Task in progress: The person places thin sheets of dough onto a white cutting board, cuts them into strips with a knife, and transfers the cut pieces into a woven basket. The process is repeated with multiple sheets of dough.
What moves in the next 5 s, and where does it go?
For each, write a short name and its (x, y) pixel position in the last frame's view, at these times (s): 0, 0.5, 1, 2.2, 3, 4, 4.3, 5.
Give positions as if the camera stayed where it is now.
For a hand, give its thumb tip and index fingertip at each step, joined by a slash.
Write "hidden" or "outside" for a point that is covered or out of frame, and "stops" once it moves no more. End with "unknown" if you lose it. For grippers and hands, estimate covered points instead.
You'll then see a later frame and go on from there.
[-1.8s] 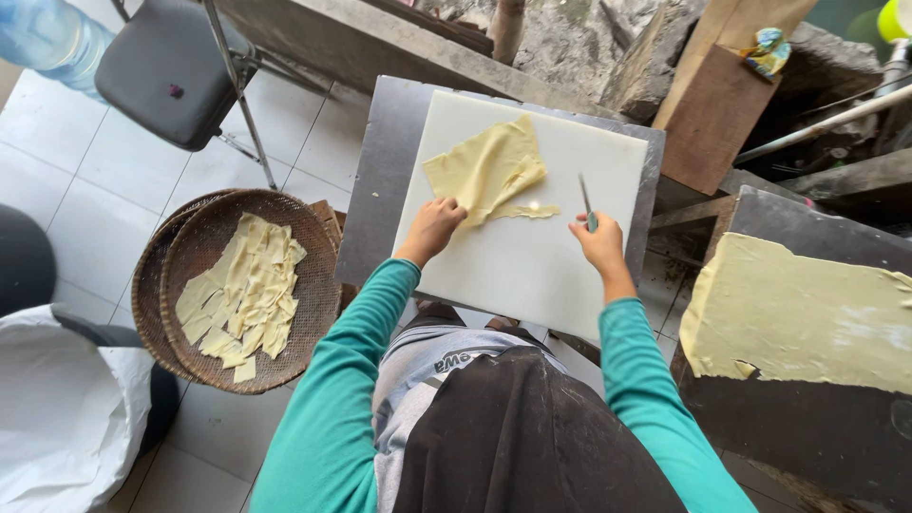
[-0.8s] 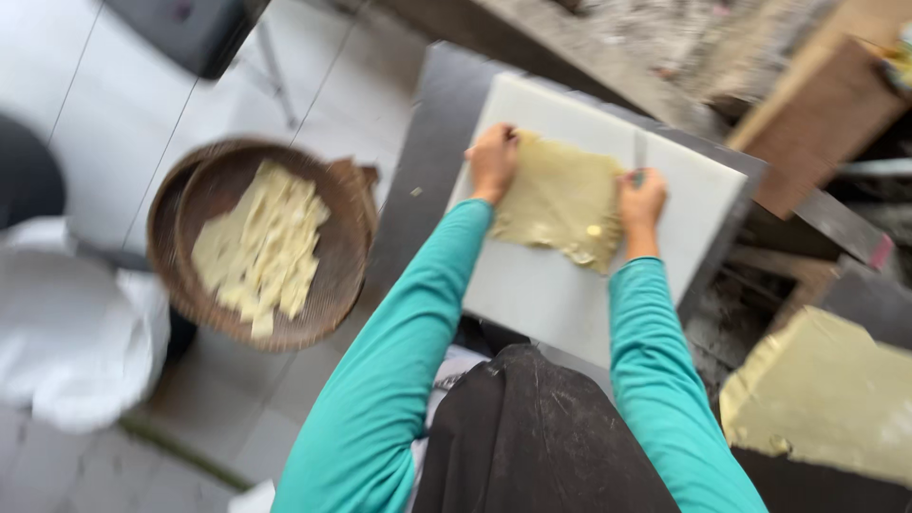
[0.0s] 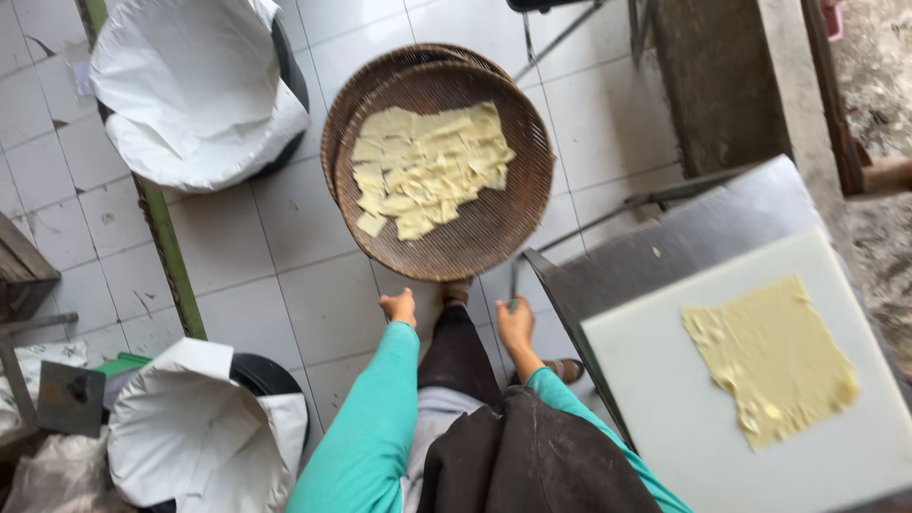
small knife with teal handle: (513, 292) (528, 288) (796, 370) (816, 302) (871, 302) (811, 450) outside (860, 480)
white cutting board: (755, 399) (755, 399) (755, 399) (755, 399) (755, 399) (755, 399) (827, 394) (717, 367)
small thin dough sheet: (772, 359) (772, 359) (772, 359) (772, 359) (772, 359) (772, 359) (875, 371) (724, 317)
left hand: (407, 283)/(381, 294) (408, 267)/(396, 277) (686, 256)/(714, 224) (755, 294)/(837, 265) (840, 297)/(882, 275) (865, 319)/(903, 289) (684, 288)/(675, 266) (549, 288)/(540, 294)
right hand: (498, 296)/(514, 292) (515, 283)/(525, 279) (776, 382)/(801, 362) (834, 337)/(816, 302) (823, 321)/(864, 313) (791, 445)/(825, 456) outside (827, 462)/(813, 465)

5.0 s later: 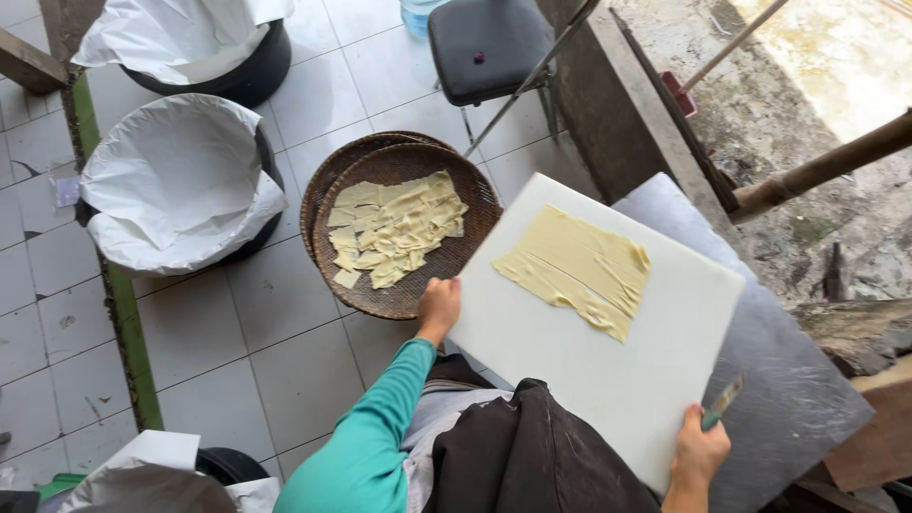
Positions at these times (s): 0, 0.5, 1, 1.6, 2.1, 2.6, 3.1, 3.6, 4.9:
small knife with teal handle: (718, 408) (493, 267) (475, 206) (542, 304) (668, 460) outside outside hidden hidden
white cutting board: (591, 325) (394, 277) (397, 238) (438, 257) (612, 330) (662, 328) (691, 346) stops
small thin dough sheet: (577, 269) (371, 250) (381, 221) hidden hidden hidden hidden hidden hidden
large thin dough sheet: outside outside outside outside outside outside outside outside (729, 373)
left hand: (455, 280)/(452, 290) (259, 310)/(266, 325) (281, 260)/(284, 268) (305, 255)/(308, 267) (508, 263)/(499, 269) (569, 288)/(570, 273) outside outside (644, 304)/(671, 283)
right hand: (692, 398)/(685, 405) (481, 277)/(483, 287) (463, 230)/(476, 239) (526, 307)/(529, 318) (668, 446)/(669, 457) outside outside outside (739, 479)/(755, 492)

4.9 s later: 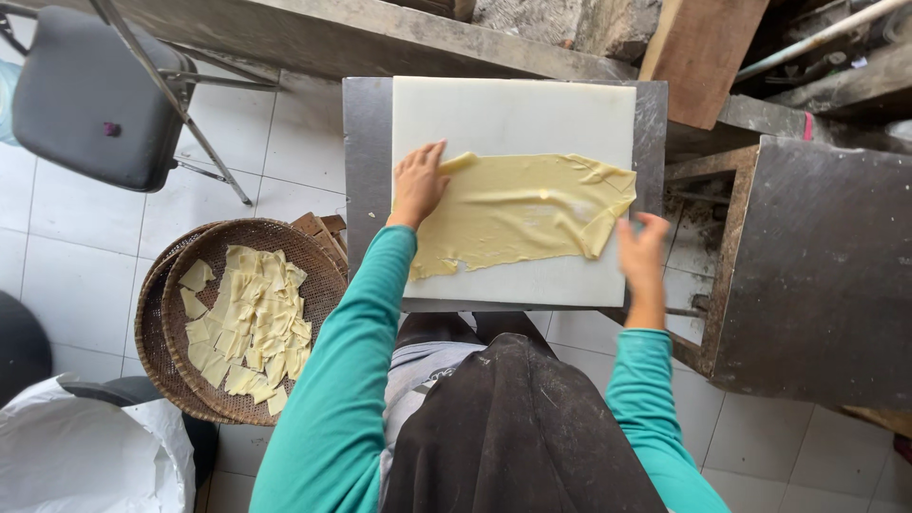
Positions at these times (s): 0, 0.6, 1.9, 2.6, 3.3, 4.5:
small knife with teal handle: hidden (527, 252) outside (483, 163) (539, 162) (571, 199)
large thin dough sheet: (516, 211) (530, 197) (530, 197) (432, 204) (460, 203) (471, 196)
floury half sheet of dough: hidden hidden (905, 224) (741, 233) stops
left hand: (445, 179)/(440, 143) (485, 152)/(486, 138) (859, 217)/(892, 184) (497, 254)/(495, 249) (463, 190)/(467, 173) (442, 242)/(443, 179)
right hand: (622, 221)/(639, 215) (527, 272)/(533, 272) (910, 317)/outside (481, 166)/(489, 158) (523, 173)/(525, 170) (590, 208)/(563, 197)

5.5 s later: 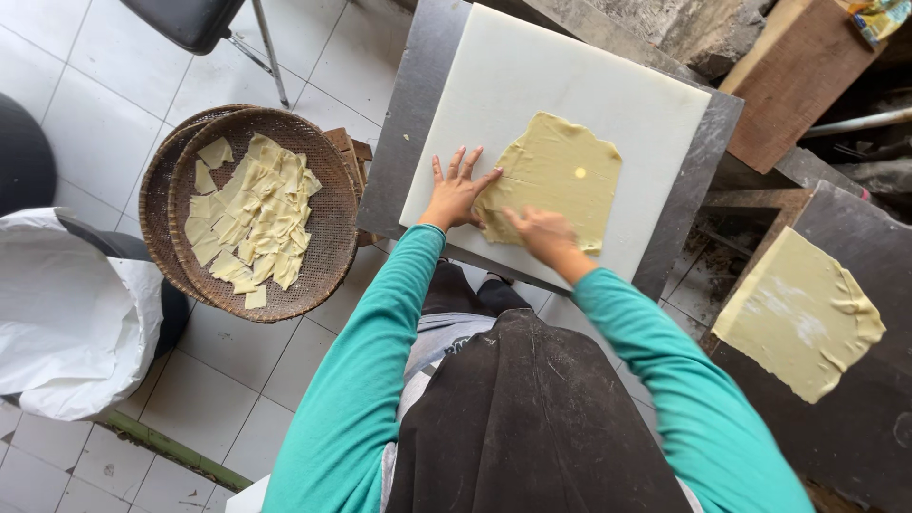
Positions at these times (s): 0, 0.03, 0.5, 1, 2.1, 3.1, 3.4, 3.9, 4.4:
small knife with teal handle: (502, 212) (520, 216) (584, 138) (561, 191) (629, 276) (612, 283) (380, 304) (360, 215) (343, 141)
white cutting board: (556, 147) (556, 147) (556, 147) (556, 147) (556, 147) (561, 172) (588, 175) stops
large thin dough sheet: (553, 182) (553, 182) (553, 182) (553, 182) (553, 182) (501, 244) (499, 255) hidden hidden
round woven basket: (262, 215) (262, 215) (262, 215) (262, 215) (262, 215) (262, 215) (281, 241) (308, 229) (294, 219)
left hand: (479, 227)/(499, 168) (479, 229)/(499, 169) (533, 155)/(535, 113) (559, 142)/(565, 108) (528, 156)/(518, 122) (399, 237)/(355, 226) (312, 292)/(291, 294) (225, 302)/(195, 297) (280, 335)/(274, 343)
right hand: (537, 227)/(513, 210) (551, 229)/(525, 211) (591, 162)/(596, 137) (548, 225)/(565, 191) (613, 273)/(633, 265) (590, 272)/(603, 274) (379, 321)/(382, 307) (380, 257)/(387, 239) (346, 158)/(343, 148)

